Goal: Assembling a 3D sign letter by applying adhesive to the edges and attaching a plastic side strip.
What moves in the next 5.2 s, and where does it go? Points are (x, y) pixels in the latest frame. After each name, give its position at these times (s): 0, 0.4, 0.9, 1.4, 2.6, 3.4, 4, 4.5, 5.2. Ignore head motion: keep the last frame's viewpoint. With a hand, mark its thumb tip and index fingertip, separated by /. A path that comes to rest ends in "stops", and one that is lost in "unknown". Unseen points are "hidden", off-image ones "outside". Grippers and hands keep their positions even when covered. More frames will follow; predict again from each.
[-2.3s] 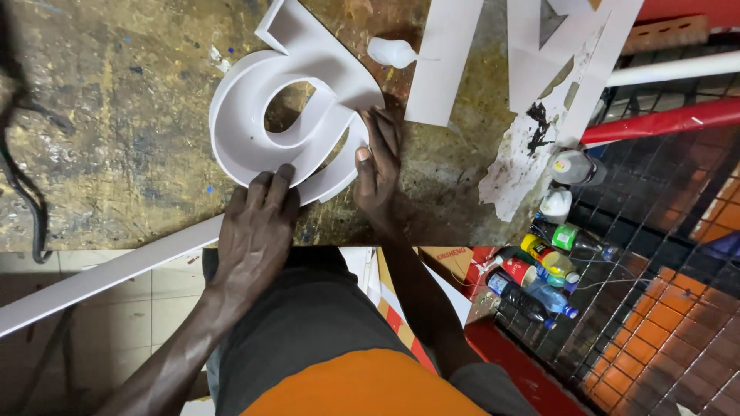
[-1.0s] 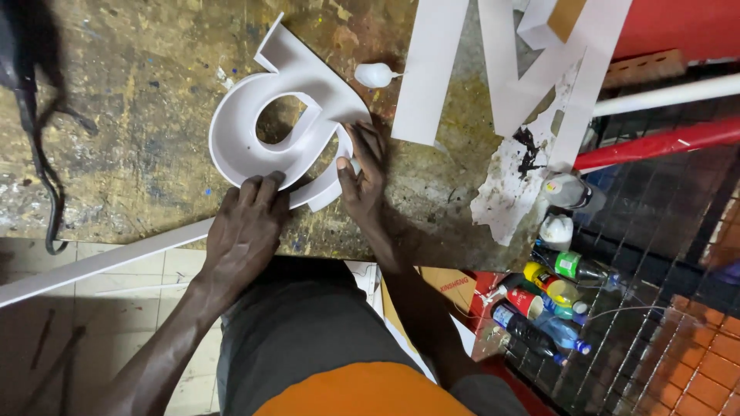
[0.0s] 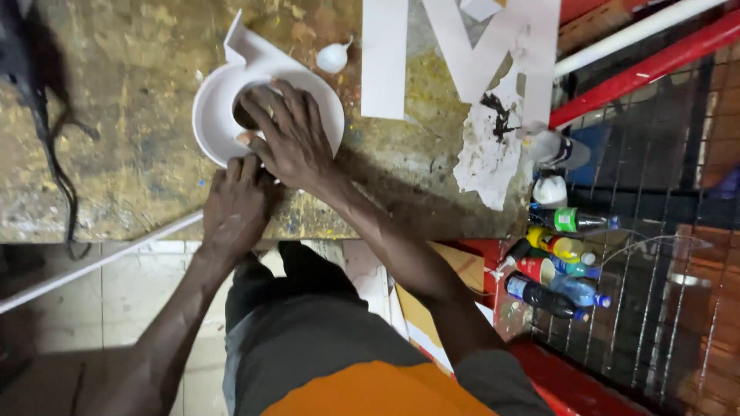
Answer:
white 3D letter a: (264, 98) (269, 102) (250, 115) (263, 109) (234, 119) (232, 121) (225, 118) (215, 114) (220, 125)
long white plastic side strip: (110, 258) (107, 259) (116, 252) (118, 247) (54, 277) outside (13, 290) (21, 290) (49, 296)
black corded hair straightener: (18, 52) (18, 52) (18, 52) (18, 52) (18, 52) outside outside (335, 59) (343, 113)
left hand: (272, 188)/(265, 178) (269, 185)/(270, 173) (263, 182)/(272, 169) (258, 177)/(267, 170) (252, 202)/(243, 186) (242, 203)/(237, 183) (231, 194)/(223, 176) (228, 210)/(222, 173) (234, 207)/(229, 184)
right hand: (247, 136)/(244, 97) (250, 134)/(248, 111) (265, 111)/(257, 89) (254, 119)/(242, 108) (225, 136)/(213, 130) (35, 101)/outside outside outside (309, 125)/(333, 45)

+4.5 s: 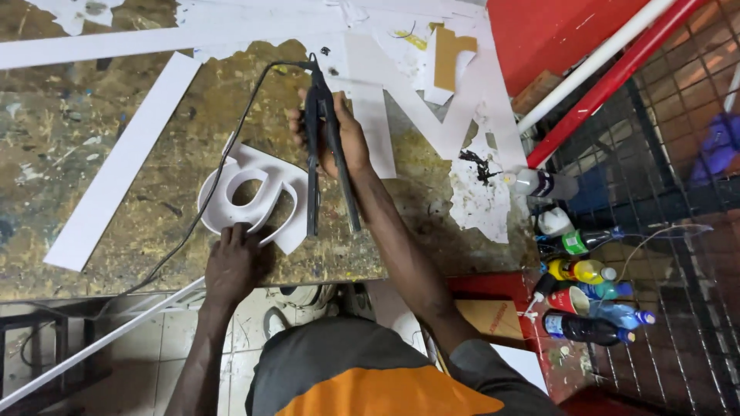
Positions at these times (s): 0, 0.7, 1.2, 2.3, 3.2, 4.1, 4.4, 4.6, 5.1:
white 3D letter a: (254, 196) (257, 200) (252, 194) (264, 192) (263, 191) (289, 155) (287, 157) (287, 158) (292, 170)
long white plastic side strip: (116, 334) (135, 333) (164, 322) (169, 321) (163, 321) (157, 262) (130, 278) (132, 277) (158, 276)
black corded hair straightener: (326, 139) (331, 164) (347, 176) (355, 161) (357, 168) (332, 176) (321, 182) (332, 185) (323, 200)
left hand: (264, 268)/(259, 239) (268, 260)/(264, 243) (273, 250)/(271, 238) (277, 251)/(284, 224) (269, 251)/(282, 216) (297, 189)/(287, 188) (280, 219)/(279, 203) (267, 225)/(280, 199) (285, 230)/(288, 219)
right hand: (341, 92)/(299, 89) (309, 173)/(317, 124) (325, 185)/(330, 174) (339, 171)/(340, 138) (338, 178)/(337, 168) (307, 173)/(308, 177) (301, 189)/(309, 180) (313, 210)/(314, 188) (301, 224)/(302, 203)

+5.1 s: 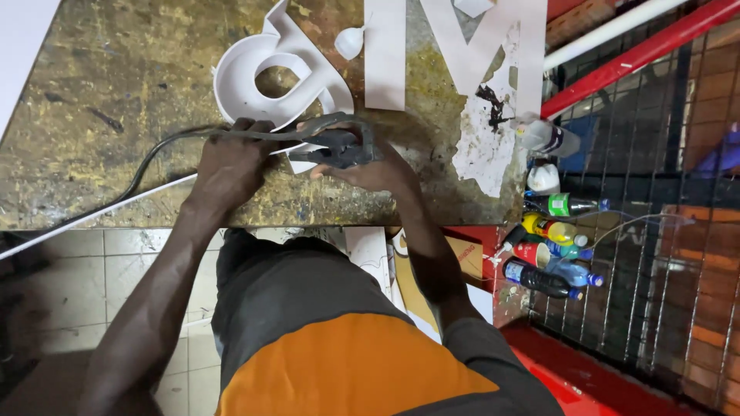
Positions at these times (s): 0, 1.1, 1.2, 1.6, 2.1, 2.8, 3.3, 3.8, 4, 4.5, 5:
right hand: (300, 174)/(305, 148) (302, 181)/(295, 139) (303, 179)/(298, 137) (305, 175)/(296, 134) (304, 171)/(295, 135) (303, 170)/(293, 133) (299, 164)/(291, 132) (297, 176)/(293, 135) (299, 172)/(295, 133) (296, 171)/(291, 132) (296, 172)/(293, 137)

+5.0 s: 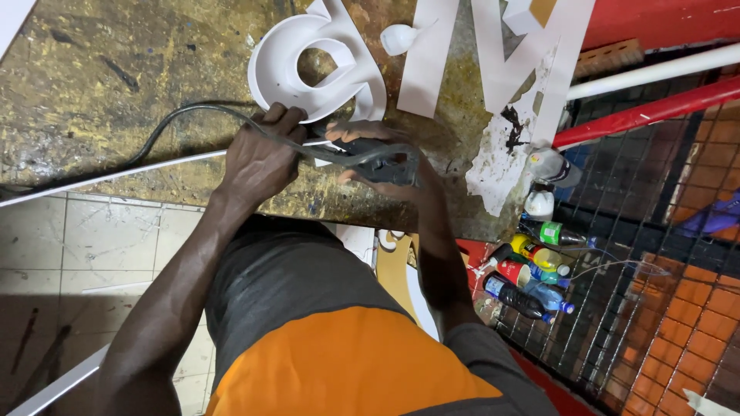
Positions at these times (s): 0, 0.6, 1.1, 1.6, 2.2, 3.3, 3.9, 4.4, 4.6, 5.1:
white 3D letter a: (317, 68) (316, 67) (315, 68) (315, 69) (315, 68) (318, 65) (322, 53) (332, 64) (336, 63) (344, 60)
long white plastic side strip: (118, 174) (118, 174) (119, 174) (117, 175) (125, 177) (118, 179) (130, 177) (137, 179) (138, 180) (137, 157)
black corded hair straightener: (372, 159) (375, 154) (373, 157) (368, 153) (368, 158) (354, 140) (351, 125) (351, 125) (350, 122) (340, 107)
left hand: (294, 144)/(299, 142) (297, 143)/(298, 142) (296, 143)/(299, 143) (300, 144)/(300, 145) (307, 154)/(299, 148) (331, 154)/(305, 140) (318, 150)/(310, 127) (328, 154)/(311, 131) (330, 157)/(313, 135) (320, 147)/(306, 123)
right hand: (333, 177)/(340, 143) (329, 177)/(344, 137) (328, 175)/(339, 141) (331, 175)/(339, 134) (333, 173)/(341, 135) (342, 168)/(344, 122) (349, 155)/(346, 123) (344, 155)/(346, 113) (344, 153)/(346, 110) (338, 138)/(341, 92)

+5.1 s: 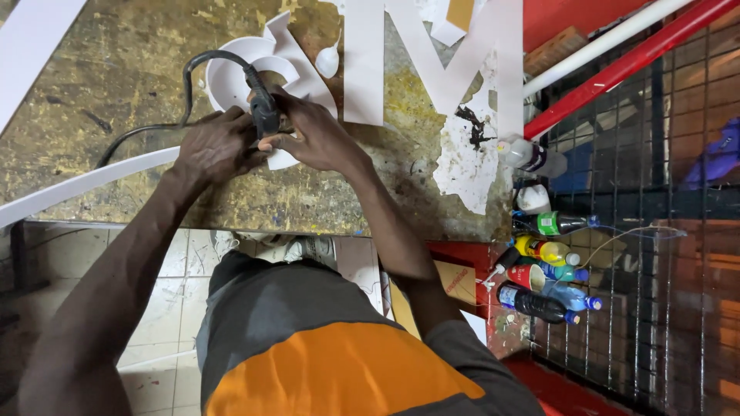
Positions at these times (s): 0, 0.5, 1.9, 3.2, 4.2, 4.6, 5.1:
black corded hair straightener: (265, 112) (267, 104) (263, 103) (262, 99) stops
right hand: (270, 140)/(262, 99) (266, 133)/(261, 92) (266, 131)/(262, 88) (264, 129)/(256, 97) (271, 127)/(256, 91) (265, 126)/(252, 86) (262, 123)/(251, 88)

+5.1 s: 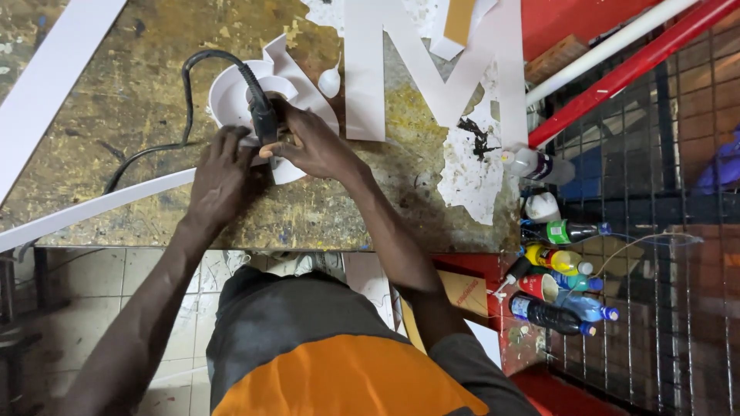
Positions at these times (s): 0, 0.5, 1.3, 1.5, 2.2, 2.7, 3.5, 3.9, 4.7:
white 3D letter a: (273, 95) (267, 98) (267, 98) (267, 98) (267, 98) (267, 98) (259, 114) (287, 134) (297, 131)
long white plastic side strip: (104, 203) (107, 232) (261, 169) (197, 261) (206, 271) (202, 273) (192, 269) (258, 185) (255, 182)
black corded hair straightener: (264, 120) (266, 121) (262, 114) (262, 112) (251, 107) (251, 111) (135, 27) (125, 32) (125, 32)
left hand: (261, 177)/(254, 151) (263, 182)/(260, 161) (264, 186)/(263, 180) (261, 186)/(260, 184) (270, 186)/(271, 156) (268, 179)/(272, 152) (258, 179)/(268, 153) (257, 191)/(269, 171) (257, 187)/(261, 167)
right hand: (263, 148)/(252, 116) (261, 153)/(254, 121) (264, 149)/(255, 122) (263, 148)/(253, 123) (254, 152)/(249, 133) (259, 151)/(251, 129) (192, 45)/(127, 13) (252, 125)/(247, 95) (265, 171)/(266, 150)

